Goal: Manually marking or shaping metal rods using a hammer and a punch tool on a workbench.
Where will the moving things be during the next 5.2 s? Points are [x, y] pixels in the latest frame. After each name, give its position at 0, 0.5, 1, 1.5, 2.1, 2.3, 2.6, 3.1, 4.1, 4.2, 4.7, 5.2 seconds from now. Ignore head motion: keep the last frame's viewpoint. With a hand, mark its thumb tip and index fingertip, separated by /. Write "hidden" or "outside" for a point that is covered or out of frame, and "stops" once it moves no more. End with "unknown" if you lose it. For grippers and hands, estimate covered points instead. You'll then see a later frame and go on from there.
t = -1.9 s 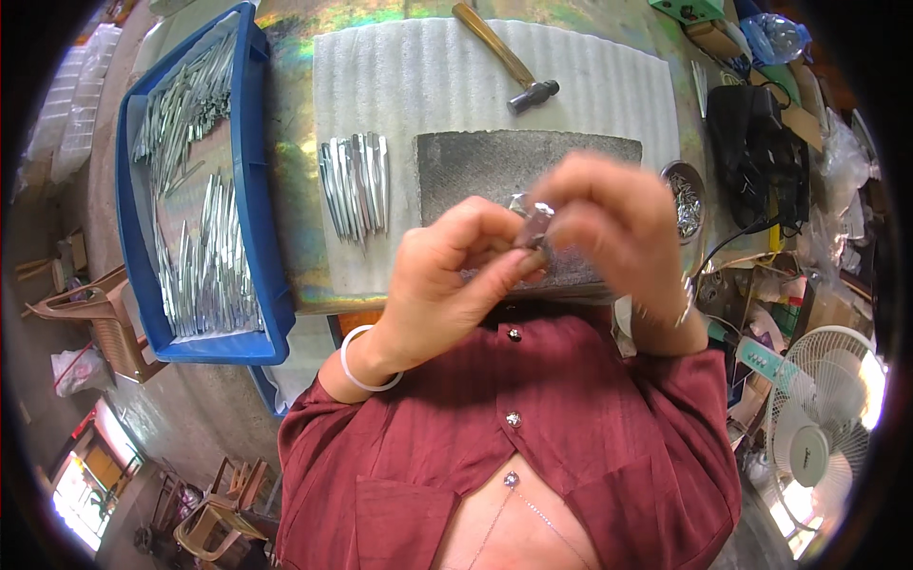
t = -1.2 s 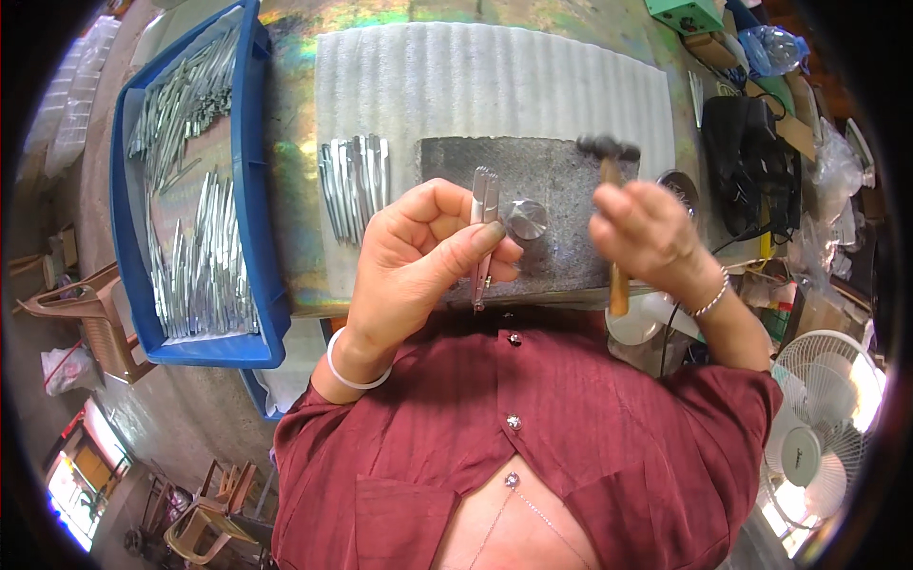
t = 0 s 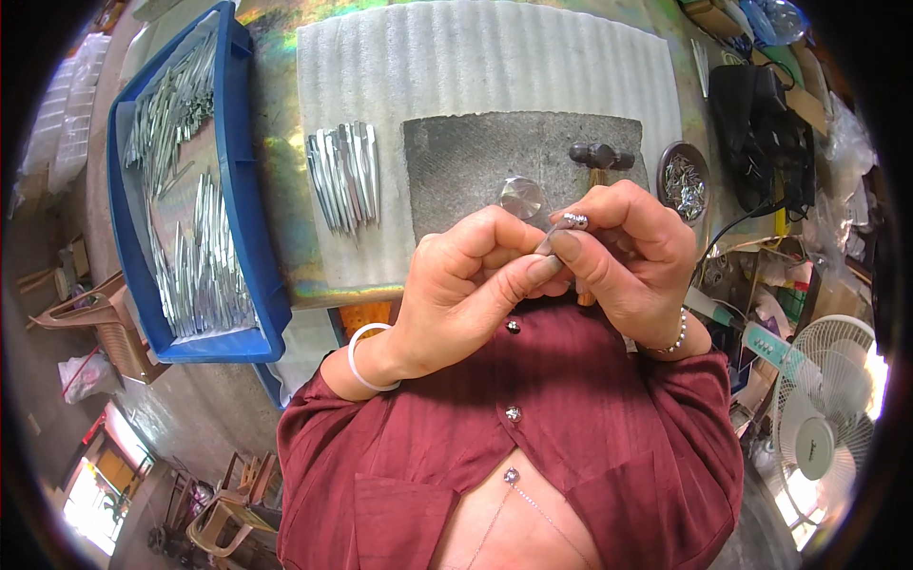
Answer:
bundle of silver metal rods: [342, 175] [342, 175] [342, 175] [342, 175] [342, 175] [342, 175] [342, 175] [342, 175] [342, 175] [342, 175] [356, 145] [286, 156]
slim silver metal rod: [549, 245] [538, 281] [548, 286] [560, 293] [581, 290] [582, 282] [578, 272] [523, 238] hidden hidden hidden hidden
slim silver metal rod: [556, 245] [544, 281] [555, 286] [566, 293] [588, 290] [589, 282] [584, 272] [608, 202] hidden hidden hidden hidden
left hand: [545, 266]/[546, 256] [550, 281]/[543, 278] [561, 246]/[556, 256] [581, 251]/[564, 262] [609, 262]/[583, 271] [613, 257]/[585, 266] [610, 244]/[581, 252] [552, 219]/[531, 226] [388, 162]/[327, 140] [387, 156]/[333, 132] [380, 107]/[345, 82] [293, 143]/[272, 130]
right hand: [560, 241]/[566, 229] [561, 236]/[570, 246] [569, 192]/[572, 209] [592, 199]/[592, 222] [627, 207]/[617, 220] [629, 203]/[621, 220] [620, 191]/[618, 217] [630, 123]/[622, 145] [619, 128]/[620, 83] [607, 152]/[606, 98] [584, 231]/[571, 180] [542, 244]/[531, 212]

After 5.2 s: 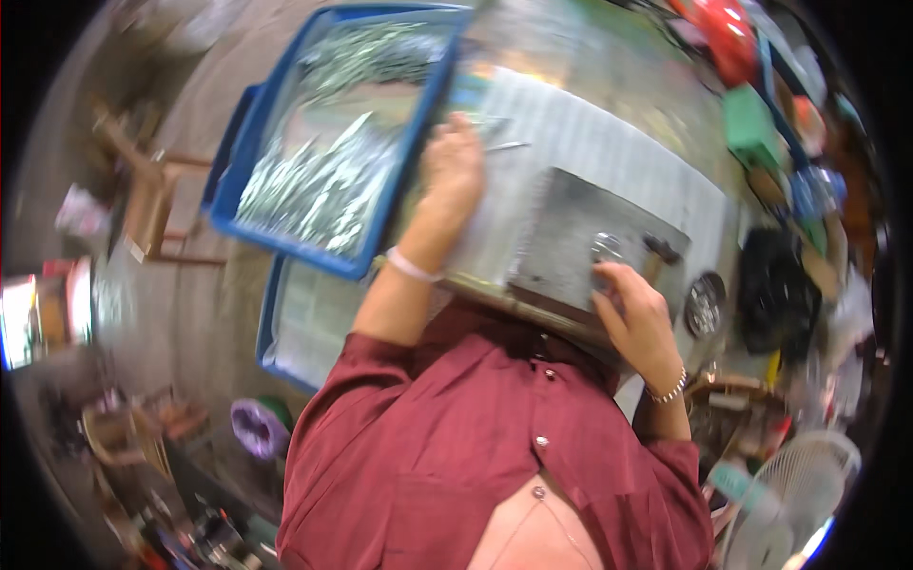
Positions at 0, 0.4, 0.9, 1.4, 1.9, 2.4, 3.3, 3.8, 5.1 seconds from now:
bundle of silver metal rods: [464, 142] [570, 167] [612, 234] [601, 224] [608, 262] [609, 286] [570, 267] [551, 328] [523, 261]
left hand: [463, 140]/[453, 121] [578, 193]/[565, 136] [613, 259]/[600, 188] [608, 252]/[599, 181] [605, 305]/[620, 268] [571, 237]/[589, 247] [594, 294]/[593, 298] [557, 355]/[569, 349] [530, 290]/[538, 279]
right hand: [608, 296]/[610, 270] [612, 290]/[612, 262] [567, 261]/[617, 180] [563, 267]/[621, 172] [606, 281]/[593, 239] [596, 321]/[606, 306] [617, 305]/[626, 264] [550, 334]/[535, 309] [534, 243]/[505, 245]

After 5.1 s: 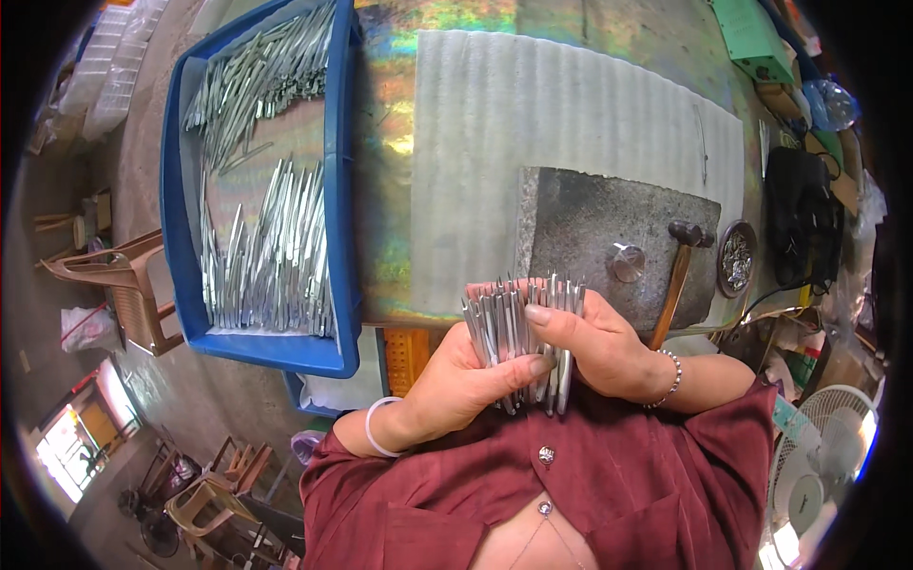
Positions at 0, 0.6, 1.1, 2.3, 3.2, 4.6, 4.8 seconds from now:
bundle of silver metal rods: [522, 339] [623, 303] [648, 322] [535, 392] [535, 367] [538, 357] [535, 356]
left hand: [539, 356]/[544, 333] [638, 325]/[636, 300] [652, 340]/[655, 301] [543, 404]/[544, 355] [542, 375]/[546, 337] [557, 367]/[553, 324] [557, 366]/[551, 318]
right hand: [531, 308]/[495, 310] [640, 278]/[604, 255] [672, 303]/[638, 281] [558, 358]/[520, 357] [552, 336]/[525, 339] [556, 332]/[545, 325] [554, 332]/[547, 323]

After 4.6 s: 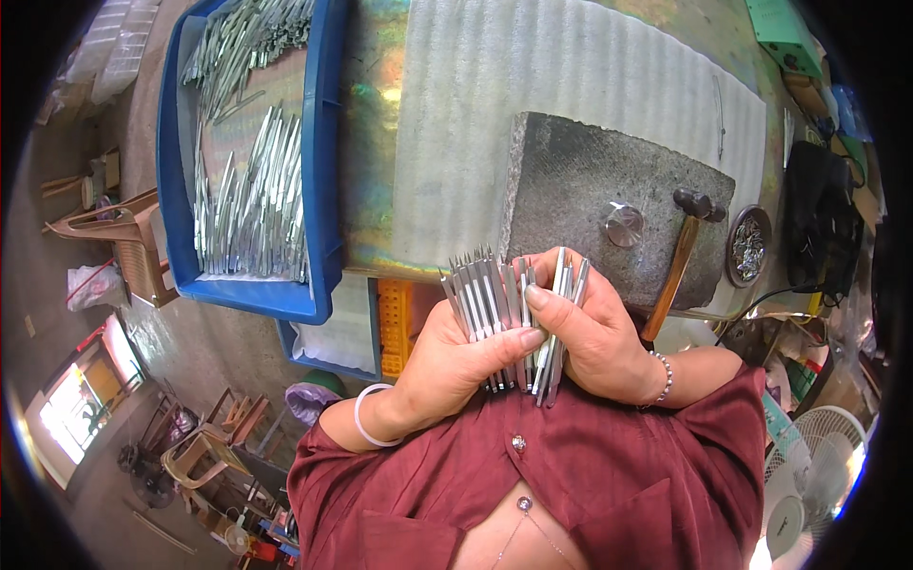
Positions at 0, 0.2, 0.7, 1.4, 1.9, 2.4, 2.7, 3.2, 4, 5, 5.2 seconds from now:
bundle of silver metal rods: [514, 319] [510, 318] [510, 313] [503, 304] [485, 302] [482, 300] [484, 298] [486, 299] [483, 316] [484, 308] [480, 301]
left hand: [533, 332]/[535, 285] [532, 331]/[533, 278] [530, 329]/[531, 282] [522, 319]/[527, 279] [503, 316]/[509, 274] [497, 310]/[505, 274] [499, 311]/[509, 261] [501, 308]/[511, 252] [499, 325]/[506, 297] [501, 315]/[508, 291] [497, 309]/[502, 281]
right hand: [534, 293]/[525, 285] [532, 292]/[527, 282] [533, 288]/[517, 277] [526, 280]/[518, 270] [504, 278]/[503, 268] [499, 273]/[495, 256] [508, 267]/[495, 255] [509, 262]/[495, 251] [504, 285]/[494, 272] [510, 270]/[493, 267] [502, 265]/[491, 259]

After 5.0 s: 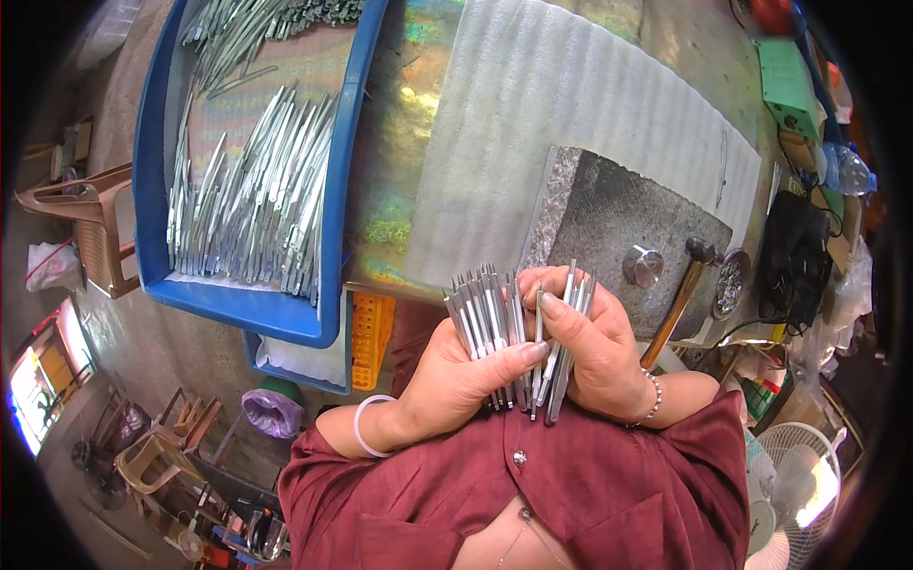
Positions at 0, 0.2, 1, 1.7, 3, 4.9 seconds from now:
bundle of silver metal rods: [518, 339] [517, 332] [499, 320] [507, 329] [504, 353] [519, 369]
left hand: [535, 346]/[539, 322] [534, 341]/[536, 313] [521, 331]/[521, 289] [527, 339]/[528, 297] [521, 363]/[525, 319] [525, 387]/[546, 339]
right hand: [550, 303]/[531, 299] [545, 299]/[531, 291] [526, 287]/[510, 282] [536, 296]/[517, 288] [524, 317]/[513, 305] [520, 355]/[501, 329]

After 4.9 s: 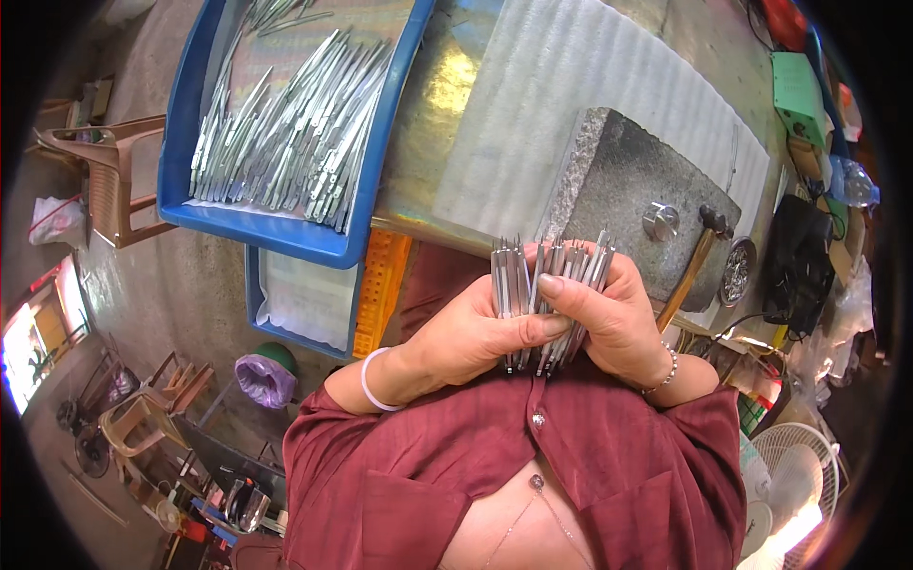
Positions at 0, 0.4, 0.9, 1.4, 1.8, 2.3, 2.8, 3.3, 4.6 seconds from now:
bundle of silver metal rods: [546, 301] [543, 302] [543, 297] [548, 292] [552, 290] [564, 274] [573, 268] [568, 266] [562, 278]
left hand: [553, 317]/[572, 277] [538, 315]/[555, 271] [538, 312]/[556, 275] [543, 298]/[565, 266] [551, 296]/[569, 262] [562, 280]/[578, 251] [567, 270]/[585, 242] [566, 265]/[585, 232] [558, 286]/[566, 241]
right hand: [550, 284]/[531, 259] [558, 277]/[530, 254] [548, 272]/[528, 257] [557, 265]/[539, 256] [557, 263]/[551, 241] [576, 245]/[561, 234] [582, 239]/[566, 225] [577, 241]/[571, 217] [591, 251]/[555, 234]

